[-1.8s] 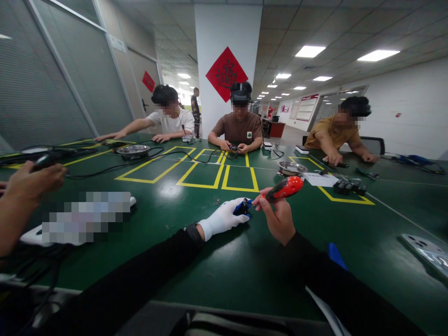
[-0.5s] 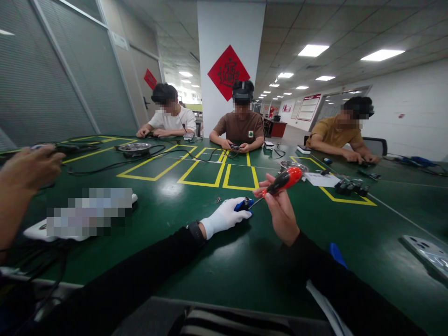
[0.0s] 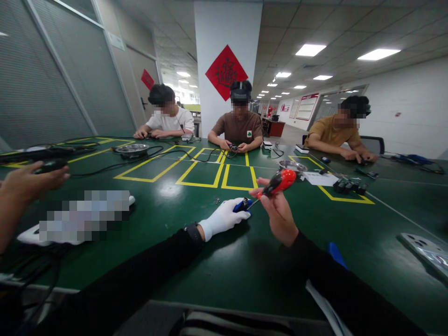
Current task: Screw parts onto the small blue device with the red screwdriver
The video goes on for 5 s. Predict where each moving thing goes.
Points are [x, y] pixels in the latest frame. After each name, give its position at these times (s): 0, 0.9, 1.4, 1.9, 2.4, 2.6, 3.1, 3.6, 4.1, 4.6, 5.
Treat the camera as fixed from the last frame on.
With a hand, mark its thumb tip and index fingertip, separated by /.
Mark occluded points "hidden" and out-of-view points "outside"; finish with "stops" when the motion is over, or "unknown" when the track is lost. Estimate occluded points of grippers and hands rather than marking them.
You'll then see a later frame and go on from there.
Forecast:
red and black screwdriver: [273, 186] [281, 189] [282, 190] [284, 190] [286, 198] [278, 187] [274, 189] [278, 191] [303, 189] [288, 200] [287, 201]
small dark cylindrical device: [245, 205] [245, 206] [246, 206] [246, 205] [245, 206] [245, 205] [245, 206] [244, 205] [245, 205] [243, 207] [223, 183]
left hand: [251, 214]/[249, 212] [250, 217]/[250, 206] [250, 217]/[251, 202] [251, 215]/[251, 206] [250, 215]/[249, 211] [251, 214]/[249, 211] [251, 214]/[250, 211] [250, 214]/[248, 212] [251, 216]/[251, 200] [252, 218]/[248, 200] [233, 186]/[226, 180]
right hand: [262, 196]/[261, 183] [264, 196]/[261, 194] [263, 196]/[262, 194] [265, 197]/[264, 193] [264, 196]/[270, 194] [269, 193]/[268, 181] [265, 197]/[263, 184] [262, 196]/[264, 189] [296, 187]/[283, 188] [295, 190]/[283, 197] [291, 190]/[282, 198]

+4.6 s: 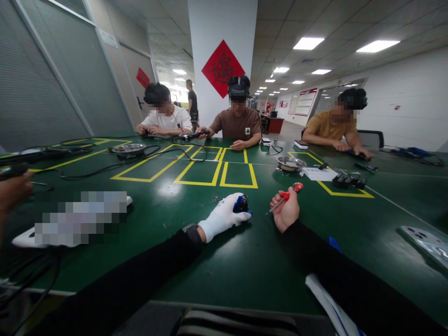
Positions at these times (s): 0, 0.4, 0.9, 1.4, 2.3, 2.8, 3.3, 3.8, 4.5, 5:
red and black screwdriver: [287, 196] [286, 197] [280, 197] [279, 197] [279, 196] [279, 198] [279, 198] [278, 197] [278, 197] [300, 189]
small dark cylindrical device: [242, 204] [221, 181] [166, 172] [162, 176] [163, 178] [171, 174] [181, 173] [199, 168] [240, 202] [238, 208]
left hand: [251, 215]/[247, 197] [231, 183]/[224, 177] [171, 173]/[165, 173] [162, 176]/[164, 172] [166, 173]/[168, 171] [179, 175]/[177, 171] [186, 176]/[184, 173] [201, 173]/[199, 162] [247, 210]/[244, 204] [210, 177]/[209, 170]
right hand: [294, 185]/[282, 193] [290, 186]/[281, 194] [282, 189]/[276, 196] [281, 189]/[275, 196] [281, 189]/[274, 195] [281, 189]/[275, 196] [280, 190]/[274, 196] [280, 190]/[274, 196] [280, 189]/[274, 195] [288, 181]/[285, 185]

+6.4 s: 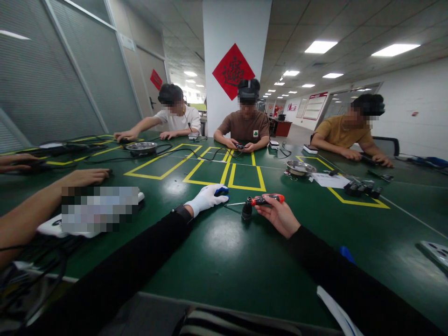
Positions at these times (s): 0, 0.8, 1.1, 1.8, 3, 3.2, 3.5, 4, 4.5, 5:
red and black screwdriver: [260, 201] [266, 199] [271, 198] [273, 197] [259, 212] [259, 210] [260, 206] [258, 209] [256, 210] [253, 201]
left hand: [227, 198]/[227, 191] [225, 191]/[228, 188] [232, 197]/[233, 195] [237, 202]/[238, 198] [236, 190]/[240, 189] [245, 204]/[247, 203] [248, 214]/[250, 209] [250, 218]/[248, 215] [250, 219]/[253, 194] [250, 218]/[253, 196]
right hand: [265, 197]/[264, 197] [273, 195]/[273, 196] [279, 194]/[279, 196] [282, 193]/[281, 196] [263, 222]/[254, 212] [257, 215]/[257, 208] [256, 211]/[250, 210] [252, 216]/[249, 217] [253, 212]/[252, 212] [251, 213]/[251, 214]

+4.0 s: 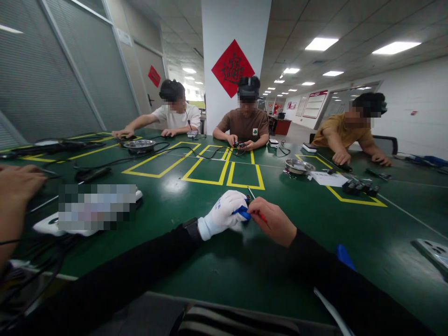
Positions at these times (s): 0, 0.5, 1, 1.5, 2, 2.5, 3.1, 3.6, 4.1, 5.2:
red and black screwdriver: [257, 207] [255, 208] [253, 199] [254, 201] [259, 208] [272, 204] [267, 189] [280, 201] [284, 186] [289, 192]
small dark cylindrical device: [244, 213] [246, 205] [247, 204] [247, 203] [251, 201] [249, 202] [247, 201] [249, 203] stops
left hand: [249, 216]/[247, 213] [249, 217]/[253, 192] [249, 216]/[252, 194] [250, 216]/[252, 194] [254, 211]/[256, 196] [252, 212]/[255, 194] [254, 212]/[254, 194] [256, 213]/[256, 197] [257, 214]/[259, 194] [256, 217]/[255, 207]
right hand: [251, 214]/[248, 215] [252, 210]/[251, 210] [250, 211]/[250, 212] [252, 211]/[252, 213] [255, 209]/[255, 203] [269, 198]/[271, 193] [275, 189]/[271, 192] [281, 184]/[272, 189] [282, 182]/[277, 187] [272, 198]/[269, 192]

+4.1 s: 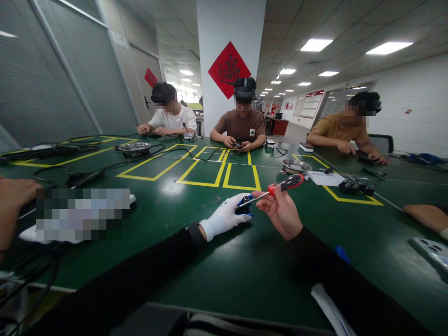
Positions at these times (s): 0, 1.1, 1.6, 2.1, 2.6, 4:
red and black screwdriver: [278, 188] [283, 194] [280, 192] [290, 198] [279, 188] [283, 195]
left hand: [252, 216]/[254, 196] [251, 219]/[250, 209] [251, 215]/[249, 212] stops
right hand: [276, 184]/[271, 189] [266, 200]/[263, 195] [264, 199]/[263, 192] [265, 194]/[268, 198] [263, 199]/[268, 185] [260, 200]/[264, 193]

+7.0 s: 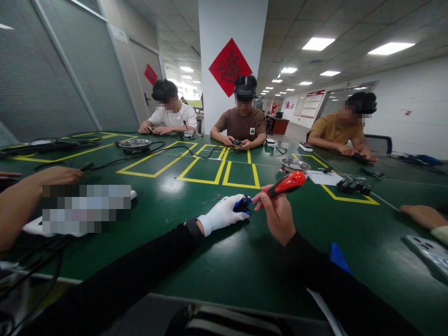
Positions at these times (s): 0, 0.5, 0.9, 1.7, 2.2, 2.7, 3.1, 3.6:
red and black screwdriver: [280, 188] [280, 190] [282, 190] [280, 195] [269, 190] [274, 186] [283, 188] [284, 188]
right hand: [263, 195]/[261, 191] [263, 197]/[259, 194] [263, 198]/[259, 193] [260, 198]/[262, 198] [255, 201]/[255, 189] [260, 197]/[259, 186] [263, 193]/[265, 187] [264, 192]/[265, 190]

